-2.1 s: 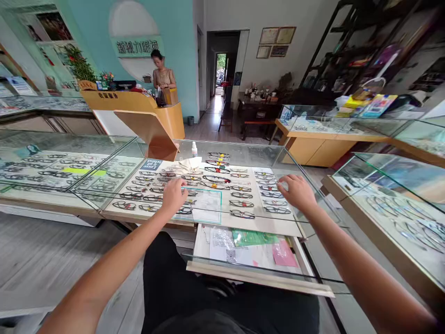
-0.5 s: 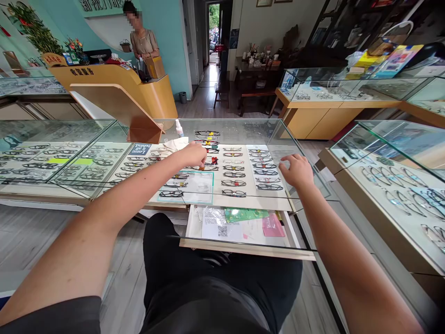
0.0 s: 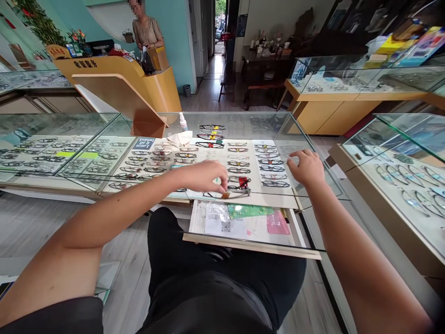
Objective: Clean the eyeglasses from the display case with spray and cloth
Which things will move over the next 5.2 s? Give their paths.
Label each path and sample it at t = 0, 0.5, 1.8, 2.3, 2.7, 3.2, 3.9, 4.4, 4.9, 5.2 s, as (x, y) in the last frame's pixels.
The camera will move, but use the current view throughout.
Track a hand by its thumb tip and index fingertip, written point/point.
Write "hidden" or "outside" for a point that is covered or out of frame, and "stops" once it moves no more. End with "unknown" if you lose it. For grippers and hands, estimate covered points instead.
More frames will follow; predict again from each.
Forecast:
two pairs of dark eyeglasses with red and orange tags: (237, 187) (234, 215) (208, 188) (208, 189) (207, 189) (203, 188) stops
black eyeglasses with red tag: (209, 145) (209, 145) (209, 145) (209, 145) (209, 145) (209, 145) (214, 144) (217, 145) (231, 219) (225, 202)
left hand: (225, 193)/(222, 193) (226, 216)/(224, 216) (204, 190)/(206, 183) (206, 190)/(206, 182) (206, 190)/(206, 184) (235, 219)/(229, 217) (212, 153)/(210, 151) (215, 160)/(214, 150) (228, 239)/(229, 228) (225, 222)/(220, 210)

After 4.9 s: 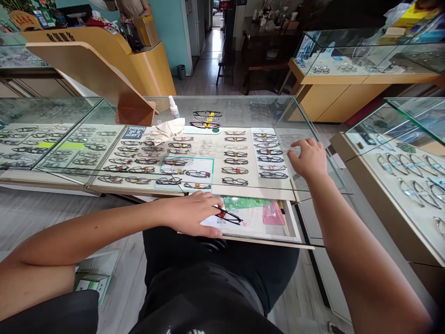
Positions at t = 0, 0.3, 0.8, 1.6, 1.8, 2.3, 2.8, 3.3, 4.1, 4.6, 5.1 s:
black eyeglasses with red tag: (225, 215) (221, 195) (205, 166) (203, 165) (197, 164) stops
dark purple eyeglasses with yellow tag: (206, 124) (206, 124) (206, 124) (206, 124) (206, 124) (206, 124) (202, 125) (194, 117) (196, 204) (198, 157) (202, 151)
left hand: (222, 236)/(224, 222) (221, 215)/(216, 202) (214, 175)/(204, 172) (211, 178)/(203, 175) (213, 212)/(211, 207) (151, 149)/(139, 142) stops
right hand: (290, 149)/(290, 146) (290, 149)/(289, 146) (289, 149)/(290, 146) (289, 150)/(290, 146) (289, 150)/(290, 146) (279, 142)/(280, 142) (206, 121)/(210, 123) (199, 117)/(203, 122) (204, 201)/(206, 206) (202, 163)/(199, 163) (205, 151)/(206, 154)

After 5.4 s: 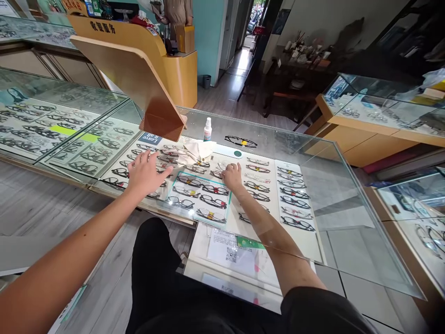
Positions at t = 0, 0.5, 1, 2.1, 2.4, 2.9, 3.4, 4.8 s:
black eyeglasses with yellow tag: (241, 142) (241, 142) (241, 142) (241, 142) (241, 142) (235, 139) (240, 142) (203, 276)
right hand: (222, 173)/(222, 176) (221, 170)/(224, 169) (218, 170)/(222, 170) (199, 216)/(200, 216) (202, 269)/(209, 275) (233, 147)/(234, 146) (240, 146)/(240, 147) (212, 285)/(206, 263)

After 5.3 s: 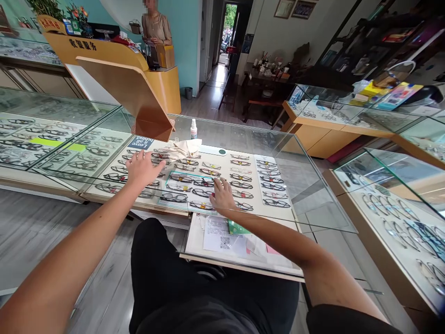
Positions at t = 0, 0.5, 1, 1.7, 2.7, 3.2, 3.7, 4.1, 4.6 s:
black eyeglasses with yellow tag: (218, 185) (212, 166) stops
drawer with green packet and QR code sheet: (241, 243) (241, 243) (241, 243) (241, 243) (238, 241) (234, 232) (231, 224) stops
left hand: (163, 160)/(151, 153) (163, 162)/(150, 155) (162, 163)/(150, 156) (163, 161)/(151, 154) (163, 162)/(151, 153) (163, 163)/(151, 154) (162, 166)/(149, 155) (165, 171)/(152, 159) (169, 175)/(160, 161)
right hand: (210, 195)/(211, 183) (209, 164)/(215, 159) (205, 162)/(210, 162) (183, 187)/(185, 180) (247, 235)/(256, 211) (252, 210)/(261, 183) (254, 210)/(264, 185) (258, 213)/(264, 187) (262, 212)/(270, 190)

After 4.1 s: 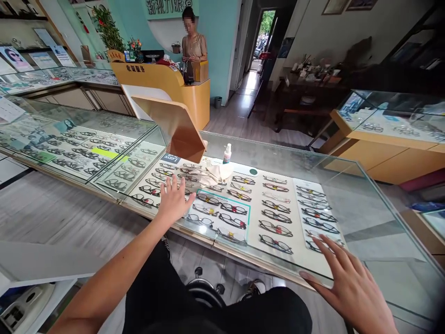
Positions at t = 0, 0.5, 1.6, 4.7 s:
wooden tabletop mirror: (174, 127) (174, 127) (183, 129) (48, 122)
left hand: (194, 194)/(182, 179) (198, 199)/(189, 182) (179, 143)/(178, 143) (86, 155)/(80, 154)
right hand: (305, 270)/(316, 236) (310, 267)/(323, 239) (311, 255)/(334, 242) (309, 256)/(345, 247)

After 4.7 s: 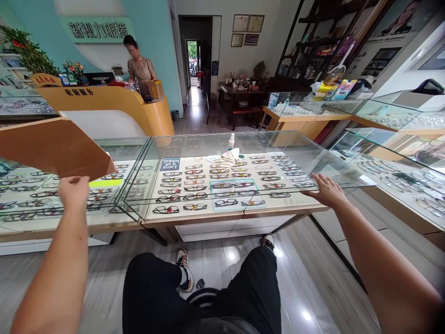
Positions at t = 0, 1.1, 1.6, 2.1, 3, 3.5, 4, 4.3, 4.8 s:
wooden tabletop mirror: (59, 148) (110, 164) stops
drawer with pink cloth and clear bags: (193, 221) (191, 222) (191, 226) (191, 231) (211, 229) stops
cream cleaning cloth: (229, 156) (229, 156) (229, 156) (229, 156) (229, 156) (223, 164) (162, 185) (157, 188) (157, 188)
left hand: (94, 181)/(87, 181) (179, 220)/(179, 223) (179, 223)/(179, 226) (178, 241)/(180, 243) (225, 178)/(225, 177) (227, 159)/(230, 159) (174, 182)/(172, 181) (226, 226)/(223, 230) (226, 203)/(225, 201)
right hand: (301, 188)/(313, 175) (198, 284)/(200, 283) unknown

